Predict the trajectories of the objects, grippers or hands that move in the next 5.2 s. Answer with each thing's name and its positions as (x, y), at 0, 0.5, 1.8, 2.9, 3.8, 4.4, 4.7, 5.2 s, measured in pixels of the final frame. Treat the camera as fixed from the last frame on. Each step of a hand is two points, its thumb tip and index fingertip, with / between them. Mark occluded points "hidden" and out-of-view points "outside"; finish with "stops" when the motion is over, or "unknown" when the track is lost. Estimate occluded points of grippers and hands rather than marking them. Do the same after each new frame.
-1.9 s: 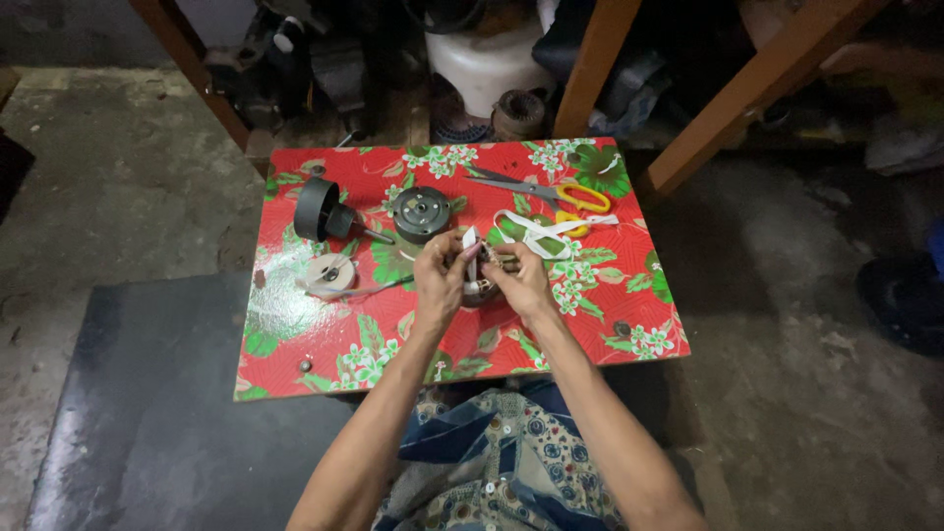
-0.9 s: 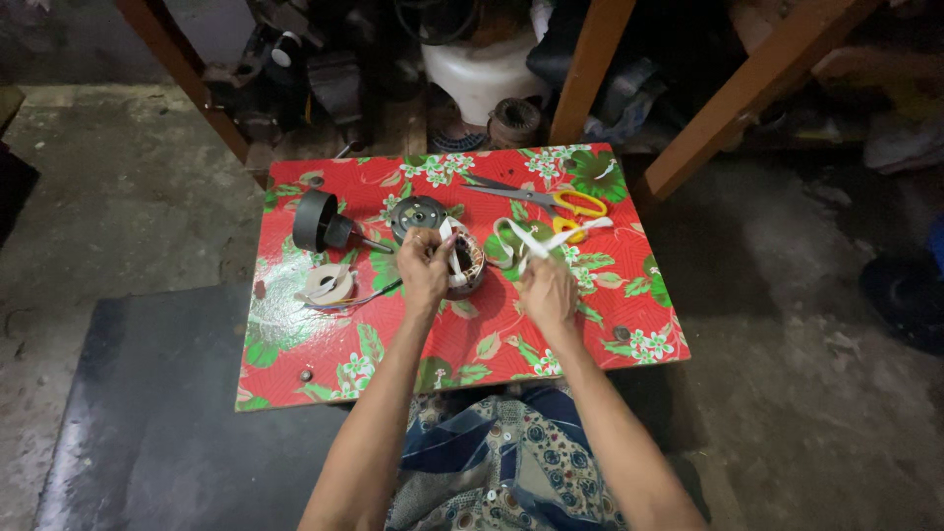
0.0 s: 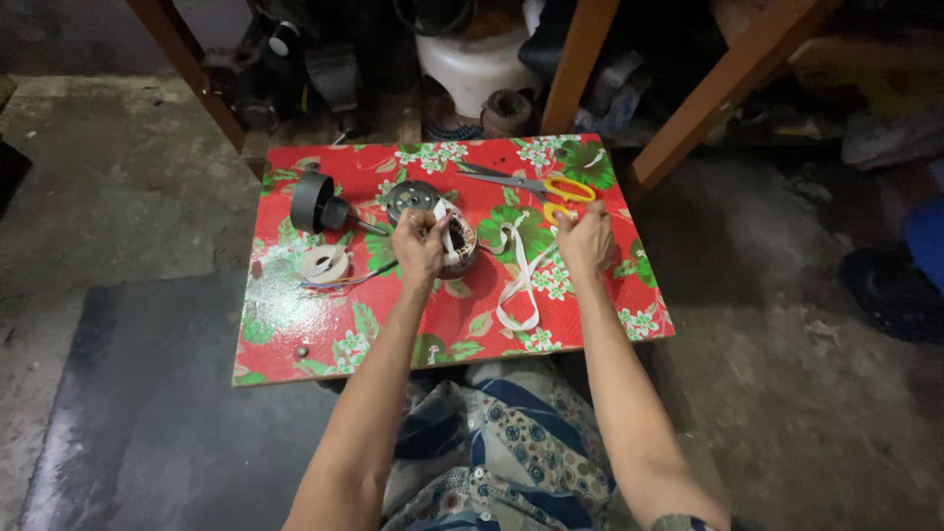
white cloth ribbon: (524, 280) (522, 281) (514, 298) (501, 243) (502, 242) (523, 266) (445, 228) (446, 221)
right hand: (558, 217)/(588, 211) (542, 223)/(551, 222) (503, 275)/(502, 266) (498, 264)/(497, 266) (483, 275)/(492, 273) (485, 274)/(491, 277) (463, 236)/(462, 243) (446, 247)/(449, 256)

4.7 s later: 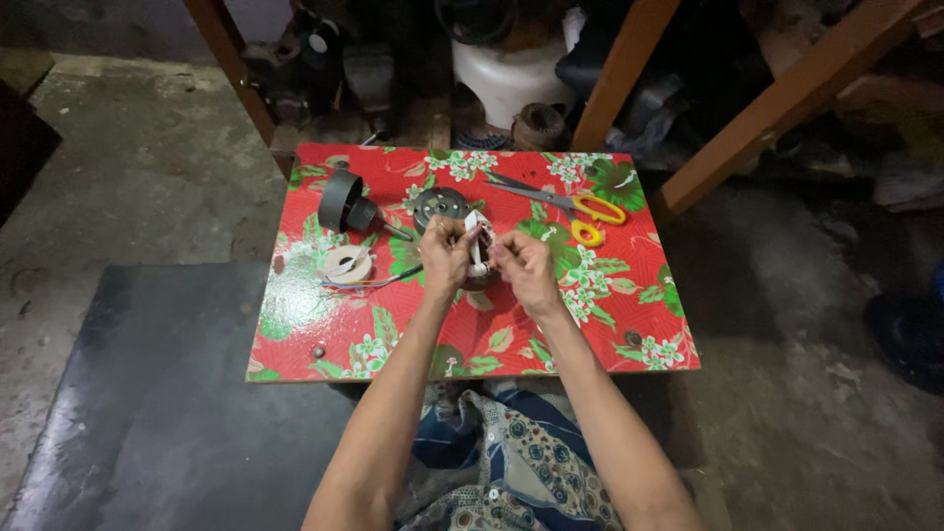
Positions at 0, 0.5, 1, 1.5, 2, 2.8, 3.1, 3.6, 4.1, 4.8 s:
white cloth ribbon: (476, 236) (478, 229) (477, 235) (477, 239) (515, 265) (519, 264) (520, 264) (520, 263) (509, 274) (542, 318)
right hand: (495, 246)/(494, 253) (476, 255)/(478, 265) (484, 251)/(487, 265) (486, 254)/(490, 273) (516, 280)/(522, 290) (500, 287)/(508, 292) (495, 280)/(505, 287) (490, 285)/(497, 285) (498, 275)/(501, 247) (498, 271)/(485, 260)

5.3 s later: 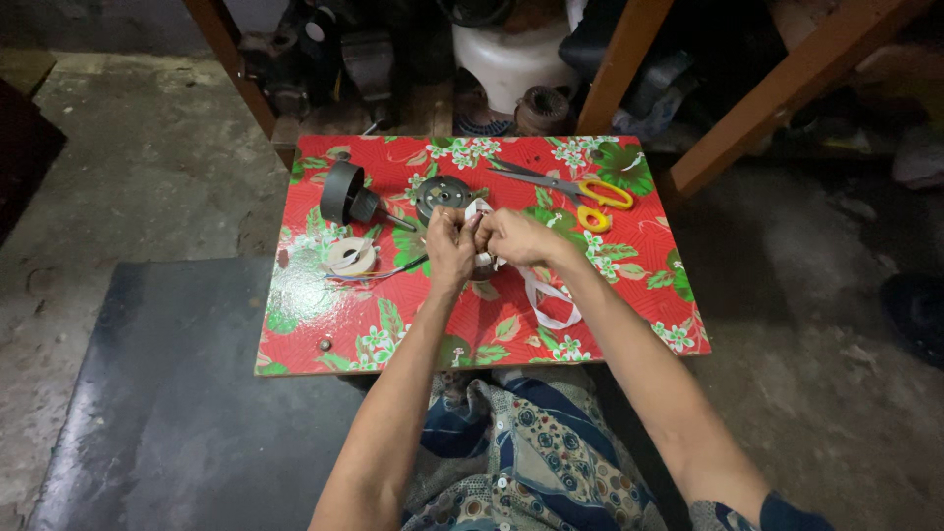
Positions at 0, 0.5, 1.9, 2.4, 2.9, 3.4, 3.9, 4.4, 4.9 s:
white cloth ribbon: (546, 301) (540, 297) (536, 300) (534, 298) (562, 189) (535, 254) (518, 256) (514, 251) (531, 252)
right hand: (495, 245)/(484, 249) (487, 235)/(493, 234) (487, 227)/(490, 222) (491, 236)/(487, 230) (675, 97)/(690, 113) (581, 203)/(590, 183) (523, 223)/(515, 200) (514, 210)/(511, 207) (573, 196)/(571, 193)

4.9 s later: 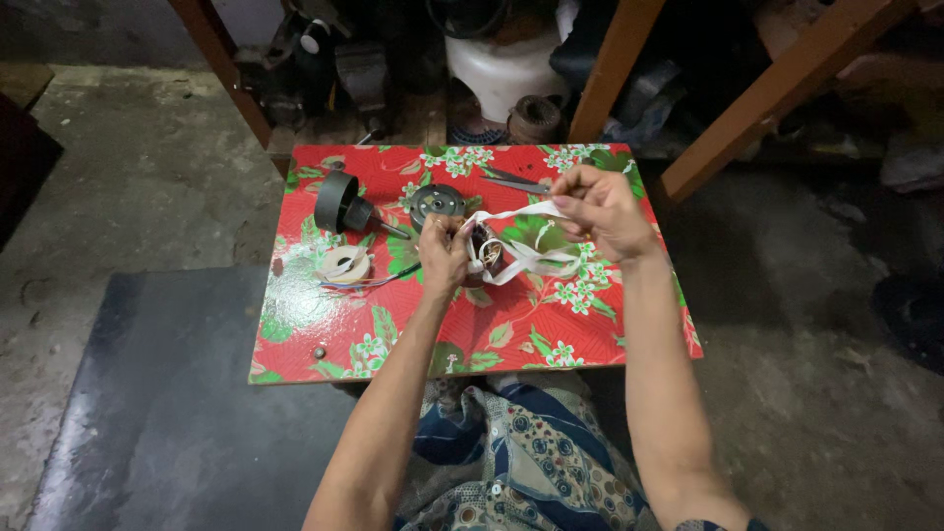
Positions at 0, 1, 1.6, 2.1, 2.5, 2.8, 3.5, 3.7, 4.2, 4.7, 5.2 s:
white cloth ribbon: (521, 257) (502, 302) (519, 276) (534, 292) (579, 198) (527, 256) (523, 207) (530, 210) (564, 240) stops
right hand: (559, 202)/(558, 198) (490, 385)/(474, 368) (521, 228)/(525, 234) (576, 182)/(584, 190) (732, 103)/(733, 128) (526, 226)/(534, 214) (551, 182)/(553, 180) (567, 181)/(568, 180) (501, 244)/(496, 230) (483, 253)/(486, 240) (491, 281)/(492, 259)

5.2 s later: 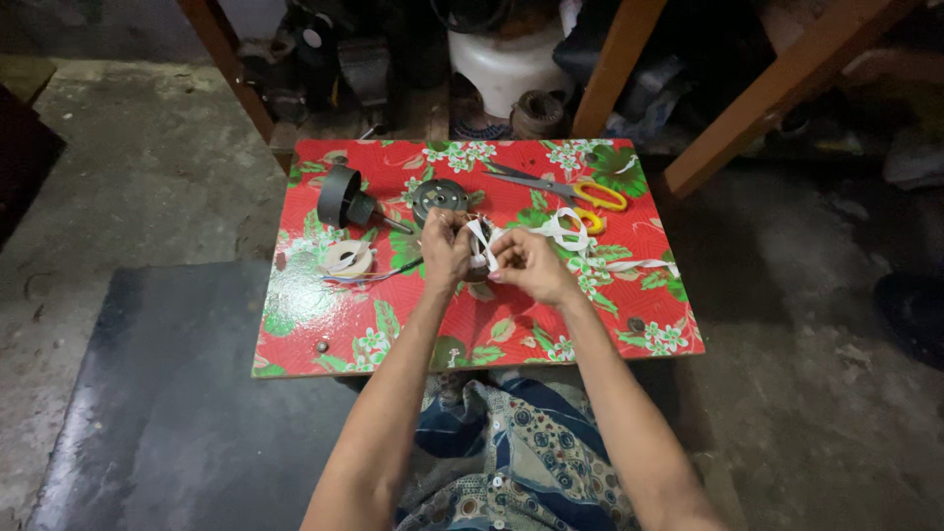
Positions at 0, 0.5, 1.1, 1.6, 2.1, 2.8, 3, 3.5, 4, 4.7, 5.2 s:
white cloth ribbon: (562, 233) (561, 233) (562, 234) (559, 234) (560, 233) (557, 235) (555, 233) (566, 224) (504, 231) (499, 210) (496, 208)
left hand: (467, 229)/(462, 228) (467, 228)/(461, 230) (469, 229)/(463, 231) (467, 229)/(463, 228) (471, 228)/(463, 228) (468, 228)/(462, 225) (469, 226)/(463, 226) (477, 231)/(470, 225) (485, 240)/(482, 231) (490, 256)/(493, 248) (484, 274)/(493, 263)
right hand: (493, 278)/(494, 255) (487, 282)/(495, 273) (502, 265)/(513, 269) (489, 269)/(495, 283) (489, 250)/(503, 239) (503, 247)/(508, 249) (473, 266)/(487, 271) (504, 241)/(505, 226) (499, 219)/(507, 217) (505, 184)/(518, 180) (504, 178)/(516, 172)

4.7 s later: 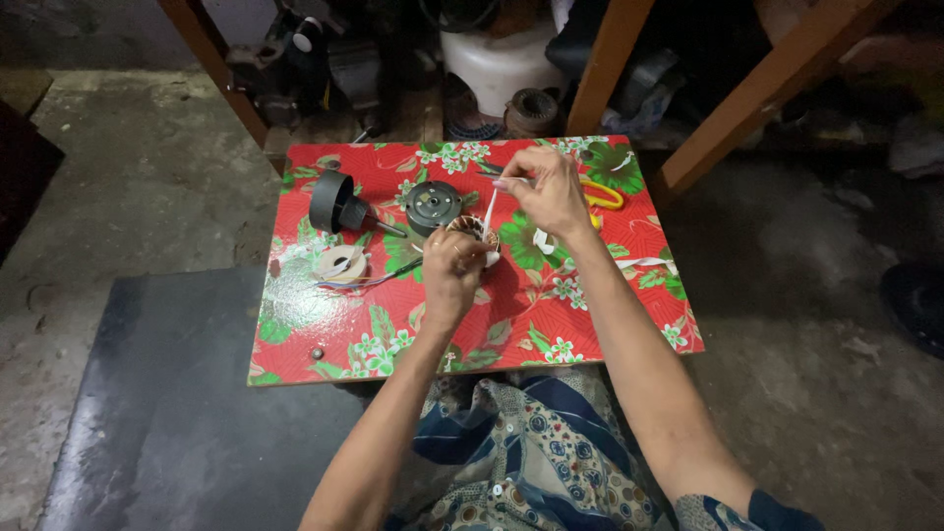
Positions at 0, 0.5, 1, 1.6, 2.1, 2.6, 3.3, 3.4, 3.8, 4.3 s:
white cloth ribbon: (491, 211) (488, 209) (490, 205) (482, 179) (478, 227) (463, 217) (455, 150) (471, 162) (483, 188) (481, 196)
left hand: (484, 257)/(486, 249) (478, 275)/(486, 265) (472, 259)/(467, 242) (485, 229)/(486, 225) (476, 216)/(464, 218) (456, 195)/(456, 193) (483, 34)/outside (500, 127)/(485, 85) (470, 214)/(464, 202) (483, 225)/(482, 222)
right hand: (496, 184)/(509, 180) (494, 178)/(507, 172) (498, 172)/(507, 163) (486, 146)/(481, 126) (489, 238)/(487, 218) (472, 245)/(470, 226) (471, 258)/(471, 249) (469, 247)/(470, 245) (478, 210)/(470, 214) (473, 169)/(470, 177)

